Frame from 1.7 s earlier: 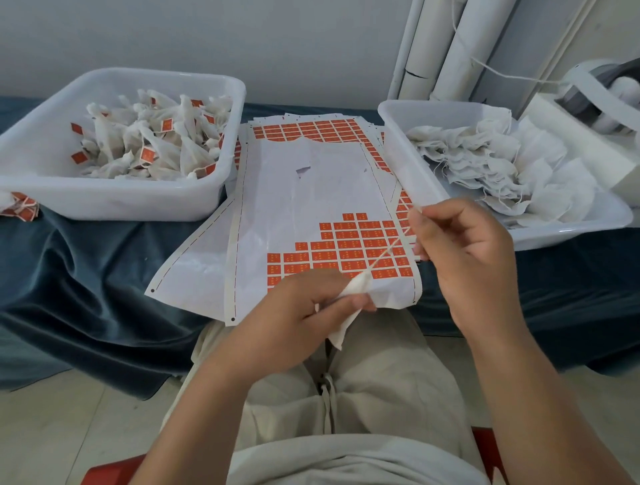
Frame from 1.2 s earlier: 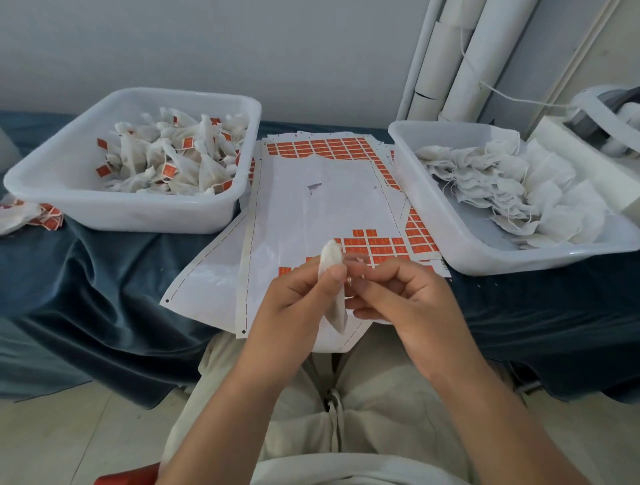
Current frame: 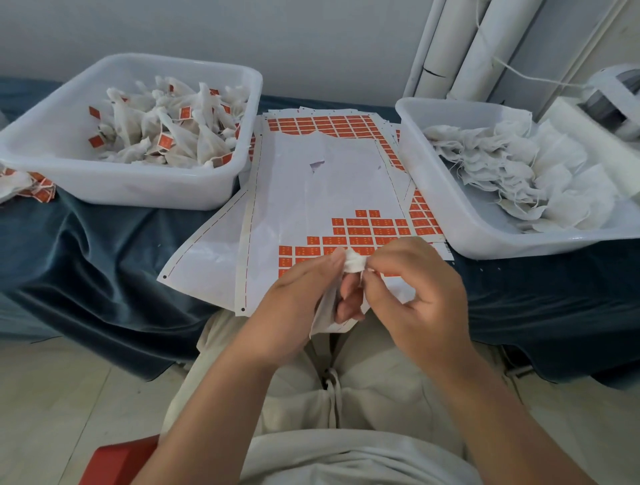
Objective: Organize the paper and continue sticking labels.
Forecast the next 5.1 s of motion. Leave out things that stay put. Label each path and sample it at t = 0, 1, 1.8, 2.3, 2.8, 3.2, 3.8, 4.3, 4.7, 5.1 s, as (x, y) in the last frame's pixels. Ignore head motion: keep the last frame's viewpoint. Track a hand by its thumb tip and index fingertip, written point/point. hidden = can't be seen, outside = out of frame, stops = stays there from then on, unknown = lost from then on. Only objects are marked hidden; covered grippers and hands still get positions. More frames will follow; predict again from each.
white tea bag with string: (335, 290) (342, 299) (337, 285) (345, 284) (321, 280) (328, 284) (345, 286) (358, 275) (346, 266) (339, 263)
left hand: (345, 250)/(349, 299) (360, 259)/(355, 297) (341, 242)/(350, 281) (356, 247)/(369, 276) (334, 243)/(337, 269) (346, 244)/(339, 274) (355, 246)/(364, 283) (385, 265)/(391, 263) (361, 250)/(368, 276) (357, 252)/(361, 280)
right hand: (370, 266)/(364, 271) (372, 283)/(356, 298) (365, 262)/(362, 259) (373, 267)/(372, 273) (366, 268)/(361, 268) (367, 254)/(358, 258) (366, 261)/(358, 263) (371, 266)/(358, 272) (364, 288)/(380, 315) (382, 258)/(401, 278)

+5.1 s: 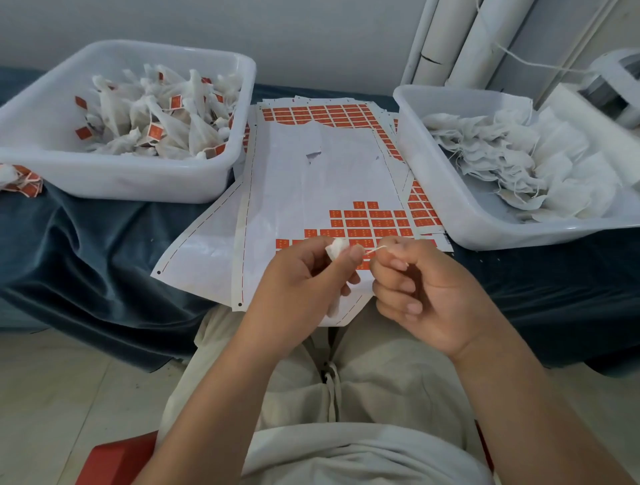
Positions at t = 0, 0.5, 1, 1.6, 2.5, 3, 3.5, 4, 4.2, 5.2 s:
white tea bag with string: (338, 256) (346, 290) (359, 353) (331, 341) (342, 331) (331, 368) (363, 301) (387, 305) (370, 311) (354, 305)
white sheet of orange labels: (325, 211) (325, 211) (329, 215) (344, 215) (352, 214) (328, 213) stops
small orange sticker label: hidden hidden (292, 293) (299, 286) (311, 273) (301, 230) (341, 249) (348, 248) (323, 225) (366, 260)
left hand: (357, 244)/(360, 273) (372, 254)/(375, 286) (310, 301)/(308, 260) (317, 285)/(319, 262) (308, 259)/(303, 275) (281, 220)/(303, 229) (320, 233)/(340, 240) (329, 235)/(336, 245) (302, 223)/(315, 233) (359, 245)/(369, 269)
right hand: (382, 250)/(402, 271) (395, 247)/(414, 262) (335, 280)/(337, 303) (331, 276)/(325, 263) (329, 277)/(317, 281) (296, 302)/(291, 320) (353, 252)/(342, 257) (373, 245)/(350, 244) (366, 259)/(338, 234) (372, 246)/(359, 253)

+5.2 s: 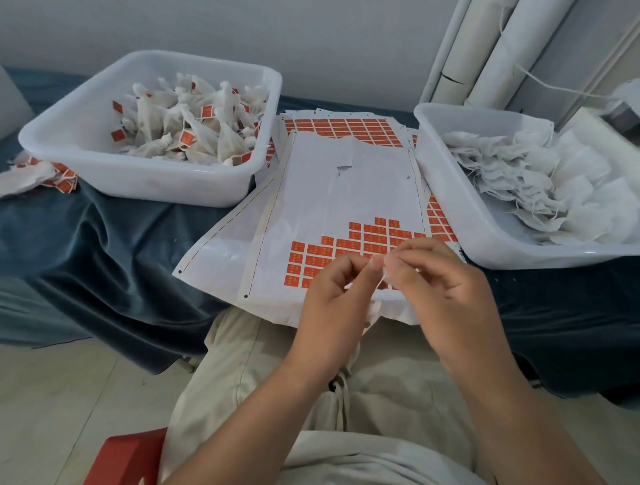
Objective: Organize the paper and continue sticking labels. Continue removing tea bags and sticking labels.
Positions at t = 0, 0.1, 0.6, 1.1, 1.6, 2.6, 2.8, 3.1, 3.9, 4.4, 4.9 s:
white tea bag with string: (371, 316) (370, 316) (353, 353) (353, 359) (349, 345) (341, 318) (339, 330) (336, 339) (263, 210) (217, 131) hidden
small orange sticker label: (385, 272) (387, 272) (384, 274) (382, 274) (381, 280) (381, 279) (387, 285) (391, 288) (376, 272) (238, 59) hidden
left hand: (378, 257)/(387, 281) (378, 256)/(392, 277) (371, 256)/(388, 273) (374, 261)/(391, 277) (369, 267)/(380, 286) (367, 260)/(368, 286) (382, 273)/(381, 287) (390, 277)/(387, 287) (369, 262)/(376, 279) (229, 52)/(237, 64) (204, 28)/(209, 36)
right hand: (392, 259)/(379, 265) (398, 255)/(385, 258) (390, 260)/(385, 263) (388, 262)/(385, 270) (396, 257)/(394, 267) (396, 255)/(390, 263) (397, 253)/(391, 262) (397, 254)/(390, 264) (383, 270)/(377, 282) (362, 280)/(341, 282) (358, 278)/(347, 286)

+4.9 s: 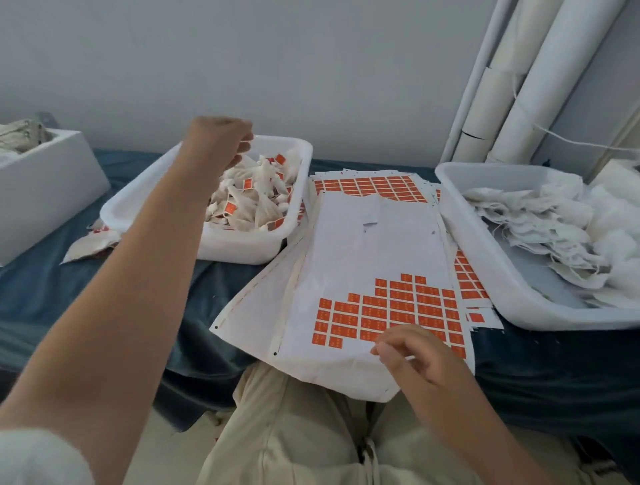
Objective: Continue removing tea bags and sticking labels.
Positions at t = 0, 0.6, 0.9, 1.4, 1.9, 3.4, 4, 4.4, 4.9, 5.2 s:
white tea bag with string: hidden hidden (572, 273) (567, 256) (393, 325) (393, 345) (427, 358) (392, 455) (385, 377) (398, 367)
white sheet of orange labels: (373, 283) (373, 283) (373, 283) (373, 283) (373, 283) (373, 283) (373, 283) (377, 288) (389, 288) (389, 288)
left hand: (250, 124)/(253, 129) (356, 308)/(363, 322) (367, 315)/(371, 327) (376, 315)/(379, 324) (423, 354)/(389, 274) (394, 317)/(386, 357) (372, 337)/(367, 314) (361, 359)/(354, 323) (408, 354)/(399, 378) (401, 335)/(430, 358)
right hand: (384, 344)/(373, 350) (542, 256)/(548, 251) (594, 273)/(592, 276) (568, 230)/(561, 222) (395, 287)/(390, 282) (463, 314)/(476, 331) (472, 301)/(484, 322) (380, 366)/(386, 378) (462, 303)/(450, 324) (436, 307)/(428, 317)

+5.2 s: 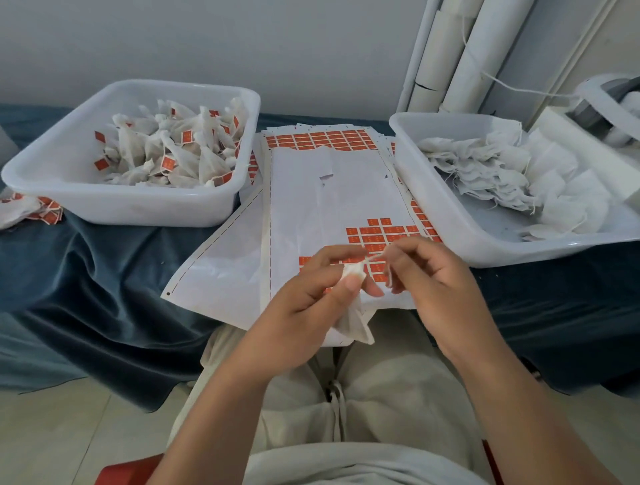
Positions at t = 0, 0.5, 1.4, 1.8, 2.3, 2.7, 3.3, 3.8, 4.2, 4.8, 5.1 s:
white tea bag with string: (353, 306) (342, 289) (333, 332) (322, 325) (331, 316) (330, 330) (326, 321) (348, 319) (362, 310) (341, 299) (351, 304)
left hand: (354, 274)/(382, 293) (347, 264)/(341, 299) (357, 305)/(342, 328) (343, 290)/(342, 312) (347, 276)/(341, 312) (356, 289)/(343, 324) (351, 280)/(340, 313) (358, 277)/(363, 313) (366, 273)/(360, 267) (361, 268)/(354, 285) (357, 266)/(360, 285)
right hand: (388, 247)/(381, 257) (357, 293)/(348, 294) (365, 278)/(369, 241) (354, 283)/(352, 254) (362, 276)/(361, 250) (366, 293)/(355, 267) (365, 285)/(358, 285) (369, 293)/(372, 303) (371, 291)/(371, 305) (385, 281)/(396, 294) (372, 284)/(393, 310)

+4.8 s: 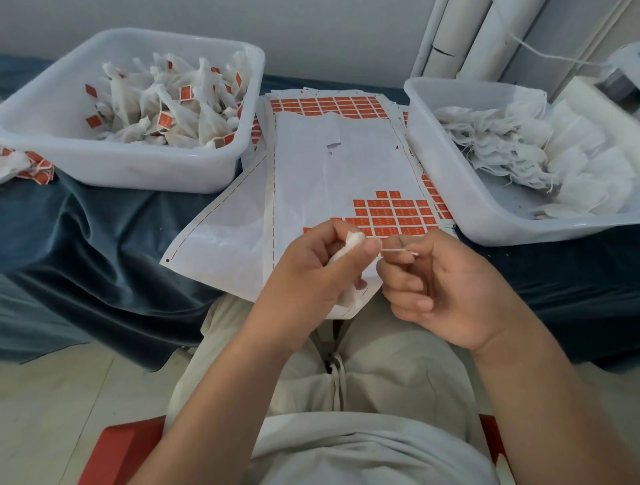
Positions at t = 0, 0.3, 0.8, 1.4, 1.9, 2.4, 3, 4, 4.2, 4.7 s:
white tea bag with string: (350, 270) (360, 275) (365, 286) (351, 360) (344, 334) (354, 320) hidden (391, 310) (395, 309) (364, 297)
white sheet of orange labels: (352, 202) (352, 202) (352, 202) (357, 203) (364, 208) (362, 210) (361, 210) (348, 209) stops
small orange sticker label: hidden hidden hidden (321, 268) (319, 263) (323, 267) (323, 266) (358, 254) (361, 259) (330, 227)
left hand: (373, 238)/(364, 256) (368, 236)/(370, 256) (372, 243)/(379, 267) (325, 281)/(321, 253) (326, 262)/(324, 261) (333, 267)/(327, 268) (325, 256)/(328, 268) (344, 235)/(363, 237) (353, 241)/(358, 244) (307, 219)/(321, 218)
right hand: (397, 253)/(409, 266) (384, 255)/(405, 283) (401, 240)/(422, 259) (331, 283)/(324, 302) (343, 265)/(337, 261) (346, 268)/(350, 245) (340, 279)/(347, 242) (360, 258)/(352, 262) (357, 260)/(360, 271) (361, 247)/(344, 217)

